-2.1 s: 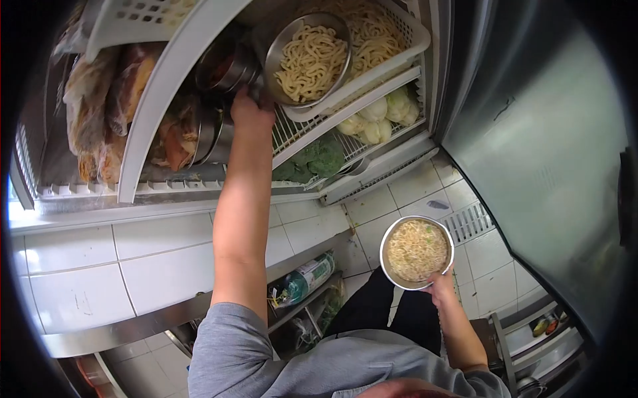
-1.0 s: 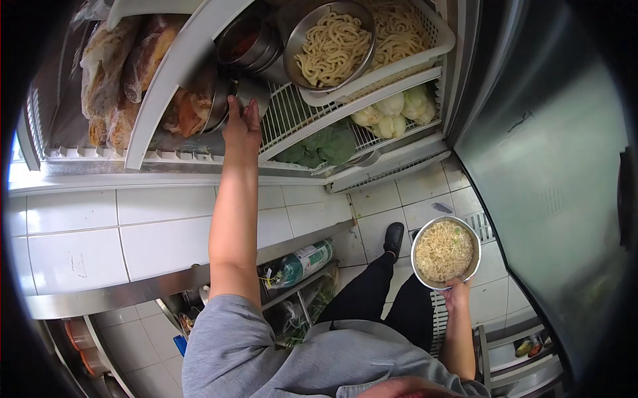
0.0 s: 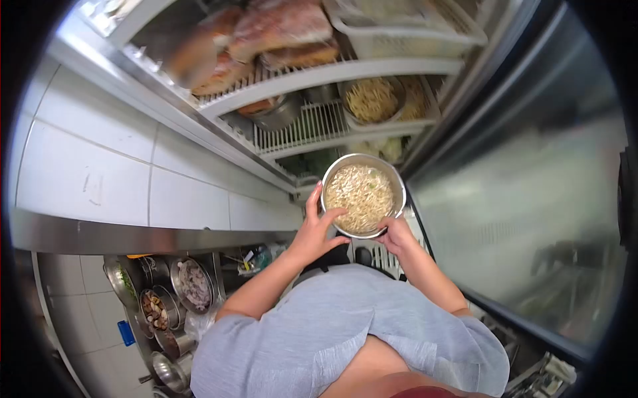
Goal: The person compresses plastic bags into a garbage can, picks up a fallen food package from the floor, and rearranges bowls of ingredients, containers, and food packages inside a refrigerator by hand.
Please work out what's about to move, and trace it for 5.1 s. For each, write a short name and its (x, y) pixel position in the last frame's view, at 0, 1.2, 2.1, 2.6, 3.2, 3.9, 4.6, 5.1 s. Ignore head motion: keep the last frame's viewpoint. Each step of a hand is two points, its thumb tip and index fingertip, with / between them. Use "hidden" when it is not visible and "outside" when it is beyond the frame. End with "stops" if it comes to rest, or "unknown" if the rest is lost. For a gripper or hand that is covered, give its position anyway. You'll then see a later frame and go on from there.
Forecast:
steel pot of pale shredded food: (363, 195) (311, 126) (303, 201) (296, 239) (318, 217) (348, 176) (362, 174) (338, 179)
steel bowl of minced meat stacked on a pot: (338, 177) (338, 177) (338, 177) (335, 178) (368, 222) (391, 259) (378, 253) (387, 258)
left hand: (348, 239)/(346, 212) (283, 138)/(269, 130) (292, 222)/(298, 218) (295, 256)/(293, 249) (313, 233)/(314, 229) (342, 177)/(344, 178) (356, 174)/(358, 170) (329, 178)/(330, 177)
right hand: (378, 225)/(387, 200) (347, 142)/(344, 142) (343, 184)/(344, 184) (339, 169)/(344, 168) (373, 232)/(370, 232) (393, 272)/(391, 271) (381, 265)/(378, 263) (390, 270)/(388, 270)

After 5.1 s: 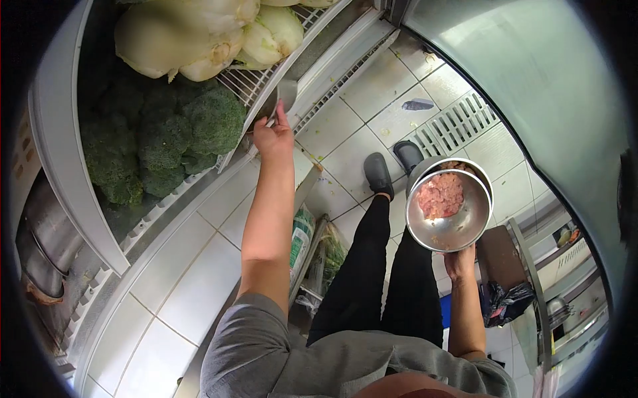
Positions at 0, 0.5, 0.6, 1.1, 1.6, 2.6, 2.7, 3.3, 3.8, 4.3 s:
steel pot of pale shredded food: (282, 99) (275, 98) (273, 99) (270, 109) (270, 109) hidden hidden hidden hidden hidden
steel bowl of minced meat stacked on a pot: (449, 205) (446, 212) (449, 215) (461, 233) (480, 321) (531, 354) (531, 362) (530, 368) (534, 371) (529, 367)
left hand: (263, 116)/(268, 109) (251, 113)/(261, 106) (249, 117)/(257, 109) (271, 128)/(273, 131) (118, 322)/(104, 296) unknown
right hand: (461, 229)/(457, 219) (459, 236)/(456, 223) (465, 238)/(461, 224) (475, 260)/(471, 241) (503, 330)/(495, 308) (531, 359)/(518, 346) (533, 364)/(521, 351) (528, 369)/(517, 355) (535, 372)/(526, 353) (531, 368)/(519, 350)

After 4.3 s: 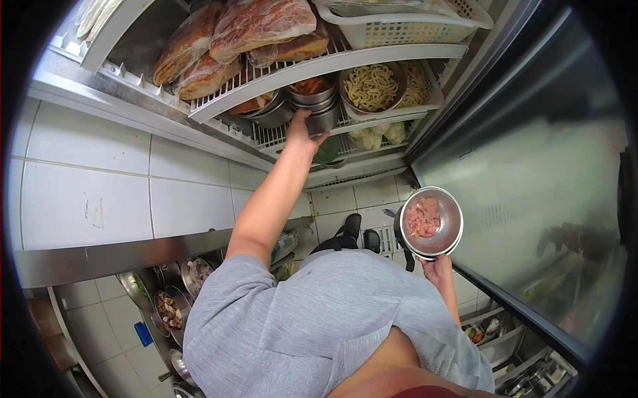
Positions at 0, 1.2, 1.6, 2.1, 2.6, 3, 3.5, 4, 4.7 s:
stack of steel cups with carrot strips: (314, 99) (315, 94) (308, 100) (265, 204) (250, 234) (254, 224) (266, 230) (267, 237) (251, 284)
steel bowl of minced meat stacked on a pot: (430, 223) (427, 222) (422, 213) (358, 169) (303, 117) (304, 108) (303, 111) (281, 130) (294, 124)
left hand: (311, 110)/(310, 110) (317, 110)/(324, 113) (307, 127)/(314, 127) (270, 222)/(279, 219) (266, 256)/(270, 249) (268, 245)/(272, 239) (279, 250)/(286, 248) (273, 257)/(278, 253) (276, 297)/(277, 292)
right hand: (435, 245)/(428, 239) (435, 244)/(428, 238) (433, 233)/(424, 228) (378, 181)/(371, 176) (325, 129)/(322, 125) (328, 117)/(323, 117) (324, 119)/(314, 121) (323, 130)/(319, 139) (319, 133)/(309, 131)

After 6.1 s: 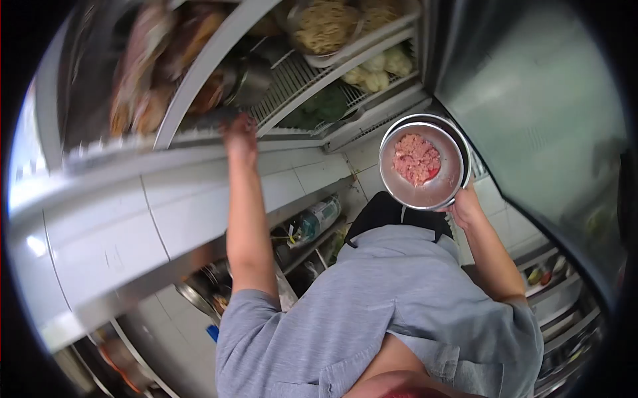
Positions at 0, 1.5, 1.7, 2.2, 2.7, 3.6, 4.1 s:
steel bowl of minced meat stacked on a pot: (425, 163) (325, 134) (335, 139) (387, 153) (361, 131) (227, 116) (241, 108)
left hand: (242, 118)/(234, 112) (238, 86)/(233, 80) (228, 64)/(221, 54) (225, 69)/(215, 65) (213, 59)/(213, 57) (220, 137)/(223, 137) (240, 127)/(250, 116)
right hand: (448, 180)/(450, 164) (349, 138)/(350, 127) (358, 144)/(358, 138) (406, 167)/(404, 159) (387, 152)/(387, 133) (251, 97)/(246, 101) (254, 67)/(261, 74)

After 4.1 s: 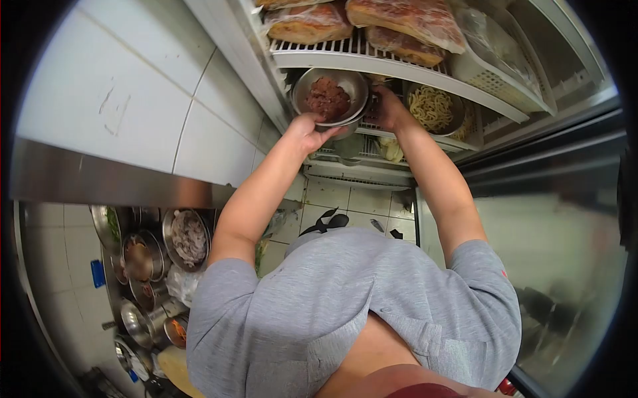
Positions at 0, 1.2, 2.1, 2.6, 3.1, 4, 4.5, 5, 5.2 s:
steel bowl of minced meat stacked on a pot: (330, 99) (385, 161) (412, 221) (415, 228) (413, 244) (411, 257) (414, 256) (424, 252) (430, 250)
steel pot of cured meat and green vegetables: (372, 84) (372, 84) (366, 91) (361, 96) (366, 83) (359, 76) (339, 71) (336, 77) (336, 77)
steel bowl of thick noodles: (435, 107) (435, 107) (435, 107) (435, 107) (435, 107) (435, 107) (435, 107) (434, 105) (422, 98)
left hand: (323, 115)/(329, 112) (326, 81)/(328, 86) (357, 92)/(349, 91) (334, 28)/(336, 32) (348, 82)/(333, 71) (352, 95)/(366, 81) (314, 92)/(319, 79) (415, 101)/(410, 88) (404, 90)/(401, 81)
right hand: (373, 87)/(362, 92) (403, 183)/(412, 167) (429, 240)/(427, 233) (424, 247)/(430, 239) (422, 265)/(427, 260) (419, 276)/(424, 271) (420, 276)/(426, 271) (432, 270)/(436, 266) (439, 271)/(444, 266)

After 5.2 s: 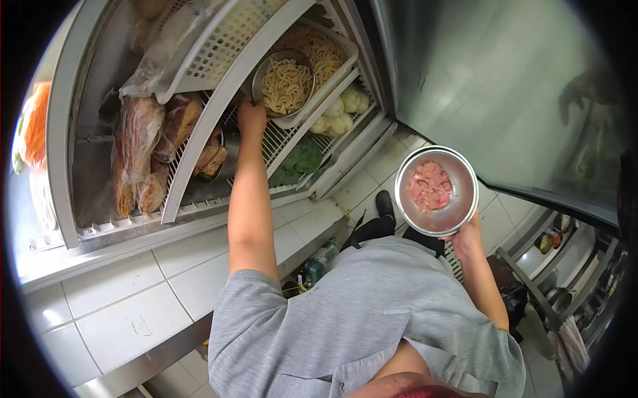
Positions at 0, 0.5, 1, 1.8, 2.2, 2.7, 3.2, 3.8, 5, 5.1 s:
steel bowl of minced meat stacked on a pot: (437, 191) (382, 119) (301, 74) (305, 65) (301, 65) (303, 67) (306, 62) stops
steel pot of cured meat and green vegetables: (212, 155) (212, 155) (212, 155) (212, 155) (212, 155) (212, 155) (212, 155) (222, 163) (228, 155) (228, 155)
steel bowl of thick noodles: (283, 85) (246, 95) (247, 157) (263, 168) (249, 105) hidden hidden hidden hidden hidden
left hand: (264, 101)/(256, 96) (223, 107)/(226, 105) (239, 185)/(232, 182) (252, 193)/(241, 190) (230, 109)/(221, 109) (234, 55)/(230, 56) (271, 137)/(249, 126) (226, 175)/(208, 177) (289, 285)/(279, 278) (305, 312)/(291, 308)
right hand: (459, 208)/(463, 195) (427, 136)/(431, 102) (328, 65)/(320, 54) (313, 42)/(311, 45) (310, 35)/(312, 28) (313, 42)/(319, 29) (317, 72)/(332, 52) (412, 145)/(421, 124) (375, 210)/(374, 198) (361, 221)/(359, 210)

